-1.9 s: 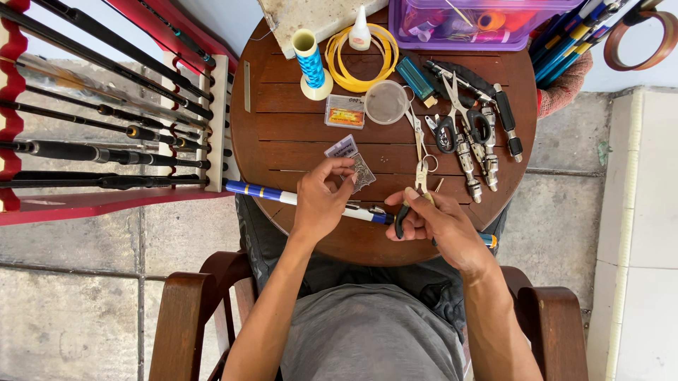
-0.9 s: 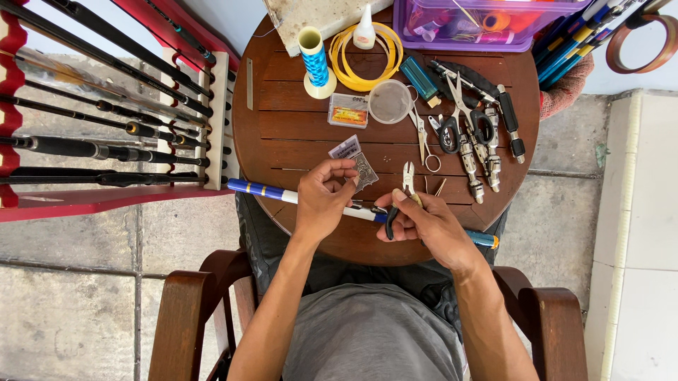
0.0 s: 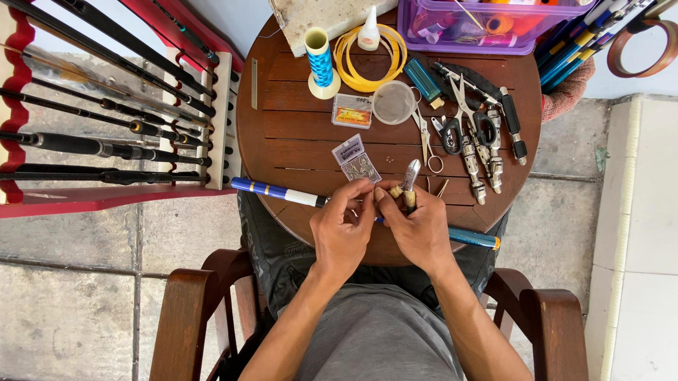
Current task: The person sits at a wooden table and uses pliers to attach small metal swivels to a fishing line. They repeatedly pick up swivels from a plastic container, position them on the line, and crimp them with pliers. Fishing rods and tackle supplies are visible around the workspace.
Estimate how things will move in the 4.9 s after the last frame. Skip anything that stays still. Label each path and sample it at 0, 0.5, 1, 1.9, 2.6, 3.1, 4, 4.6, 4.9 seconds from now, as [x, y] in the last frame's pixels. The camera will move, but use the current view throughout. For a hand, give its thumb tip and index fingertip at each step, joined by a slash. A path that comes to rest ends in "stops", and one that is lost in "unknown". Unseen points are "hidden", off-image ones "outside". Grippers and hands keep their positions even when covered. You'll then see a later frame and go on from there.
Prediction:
metal pliers with black and yellow handles: [408, 188] [406, 191] [400, 201] [409, 192] [403, 201] [386, 215] stops
small metal swivel: [375, 187] [375, 191] [371, 195] [377, 208] [366, 194] stops
left hand: [369, 196]/[369, 180] [363, 205]/[363, 186] [358, 203]/[362, 188] [371, 210]/[379, 192] [362, 199]/[352, 182] [368, 199]/[355, 184] stops
right hand: [379, 192]/[376, 185] [375, 195]/[376, 187] [377, 197]/[374, 191] [383, 213]/[379, 208] [389, 202]/[373, 211] [368, 217]/[353, 220] [375, 219]/[372, 226] [378, 216]/[371, 222] [379, 214]/[374, 226]

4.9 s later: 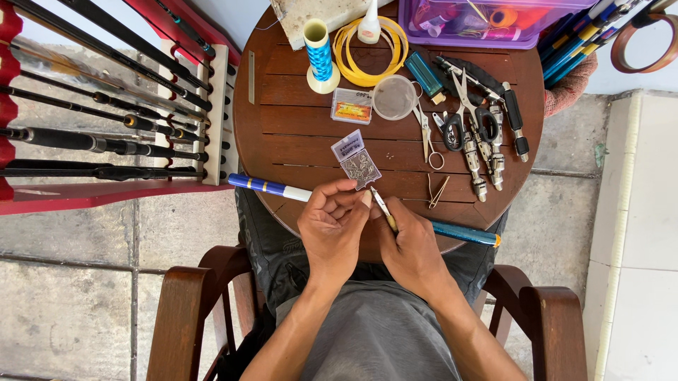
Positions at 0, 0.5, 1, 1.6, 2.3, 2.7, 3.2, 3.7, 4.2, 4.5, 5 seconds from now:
metal pliers with black and yellow handles: [386, 212] [386, 213] [383, 207] [375, 201] [370, 201] [370, 193] [372, 191] [392, 196] [442, 191] stops
small metal swivel: [370, 188] [370, 190] [374, 180] [370, 175] [365, 173] [362, 166] [359, 159] [365, 163] [388, 152] stops
left hand: [369, 195]/[356, 184] [367, 197]/[357, 185] [370, 184]/[360, 170] [370, 178]/[363, 168] [364, 176]/[359, 167] [364, 167]/[360, 159] [359, 162]/[357, 153] [364, 166]/[359, 158] [379, 162]/[386, 148] [375, 175]/[386, 155] [366, 165]/[379, 144]
right hand: [379, 212]/[374, 224] [380, 210]/[377, 222] [361, 201]/[370, 229] [355, 196]/[368, 221] [344, 205]/[361, 215] [352, 196]/[355, 209] [359, 193]/[354, 203] [380, 197]/[360, 198] [431, 194]/[411, 188] stops

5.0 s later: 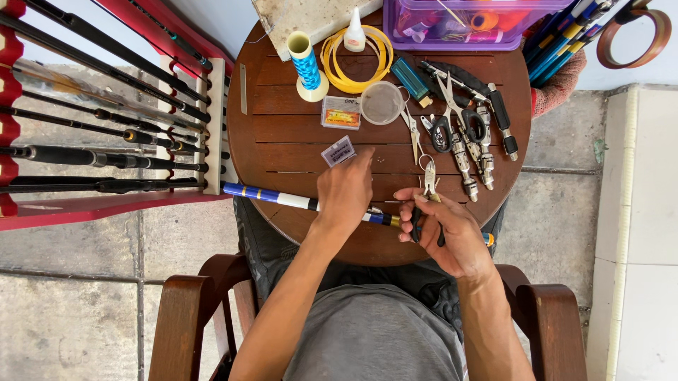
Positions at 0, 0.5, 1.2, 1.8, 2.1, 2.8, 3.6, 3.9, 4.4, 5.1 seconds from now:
metal pliers with black and yellow handles: [430, 195] [424, 196] [414, 195] [405, 186] [407, 189] [409, 189] [386, 167] [393, 164] [395, 173] [378, 210]
small metal swivel: hidden hidden hidden hidden hidden [354, 169] [355, 174] [352, 174] [361, 180] [362, 188]
left hand: [357, 170]/[369, 149] [352, 182]/[358, 166] [350, 176]/[349, 160] [346, 174]/[343, 162] [348, 174]/[353, 157] [349, 177]/[352, 158] [351, 181]/[347, 162] [347, 182]/[348, 164] [353, 188]/[353, 169] [356, 195]/[347, 177]
right hand: [419, 199]/[399, 194] [412, 199]/[393, 195] [403, 199]/[385, 196] [393, 187]/[377, 186] [395, 191]/[380, 190] [396, 192]/[382, 191] [361, 174]/[361, 163] [369, 170]/[369, 160] [365, 177]/[368, 168] [367, 210]/[354, 208]

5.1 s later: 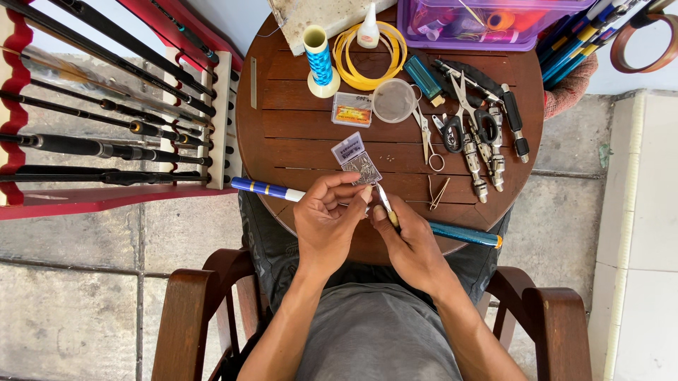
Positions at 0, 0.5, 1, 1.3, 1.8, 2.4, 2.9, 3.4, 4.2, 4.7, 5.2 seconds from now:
right hand: [379, 209]/[365, 206] [376, 208]/[366, 205] [374, 208]/[364, 203] [377, 208]/[367, 205] [378, 208]/[372, 218] [380, 208]/[381, 227] [378, 208]/[384, 228] [377, 210]/[375, 222] [379, 211]/[373, 221] [379, 210]/[380, 230] [380, 208]/[388, 229]

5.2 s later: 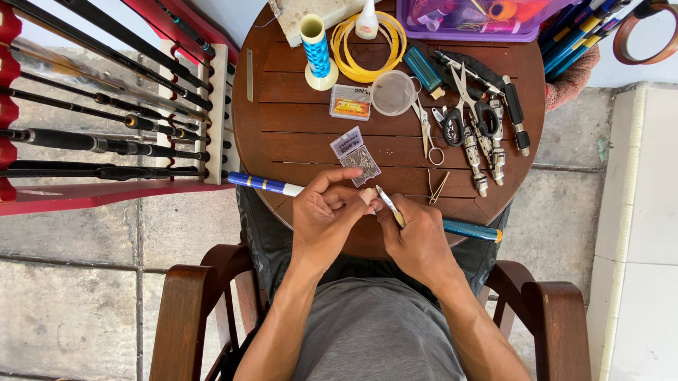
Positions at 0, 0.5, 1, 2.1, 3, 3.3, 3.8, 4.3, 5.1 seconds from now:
metal pliers with black and yellow handles: [393, 208] [397, 208] [386, 212] [367, 195] [375, 193] stops
small metal swivel: [376, 188] [363, 183] [376, 186] [364, 167] [363, 167] [361, 168] stops
left hand: [370, 195]/[361, 173] [363, 185]/[356, 167] [375, 188]/[369, 169] [370, 167]/[363, 155] [365, 170]/[356, 162] [361, 171]/[353, 163] [358, 177]/[349, 167] stops
right hand: [379, 202]/[387, 224] [383, 202]/[388, 221] [361, 207]/[367, 236] [338, 208]/[354, 208] [357, 202]/[363, 218] [356, 199]/[371, 220] [373, 206]/[382, 210] [369, 205]/[379, 210] [363, 196]/[373, 210]

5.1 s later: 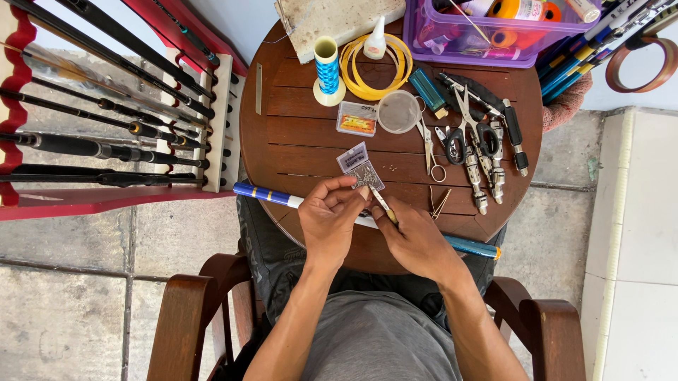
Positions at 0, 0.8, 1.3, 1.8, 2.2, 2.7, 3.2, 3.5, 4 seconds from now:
metal pliers with black and yellow handles: [386, 207] [380, 205] [402, 208] [452, 210] [453, 210] [446, 210] [438, 212] [435, 213] [424, 211]
small metal swivel: [369, 187] [362, 189] [363, 193] [394, 164] [392, 165] hidden hidden hidden hidden
left hand: [367, 191]/[355, 180] [360, 190]/[347, 181] [363, 195]/[351, 186] [386, 168]/[393, 155] [381, 169]/[390, 158] [356, 192]/[361, 174] [361, 185]/[371, 168] [360, 182]/[368, 166] [358, 189]/[365, 173]
right hand: [370, 210]/[378, 224] [367, 217]/[365, 234] [390, 207]/[375, 215] [440, 208]/[418, 205] [442, 207]/[420, 208] [436, 209]/[416, 209] [425, 209]/[406, 210] [422, 210]/[403, 211] [413, 207]/[395, 211]

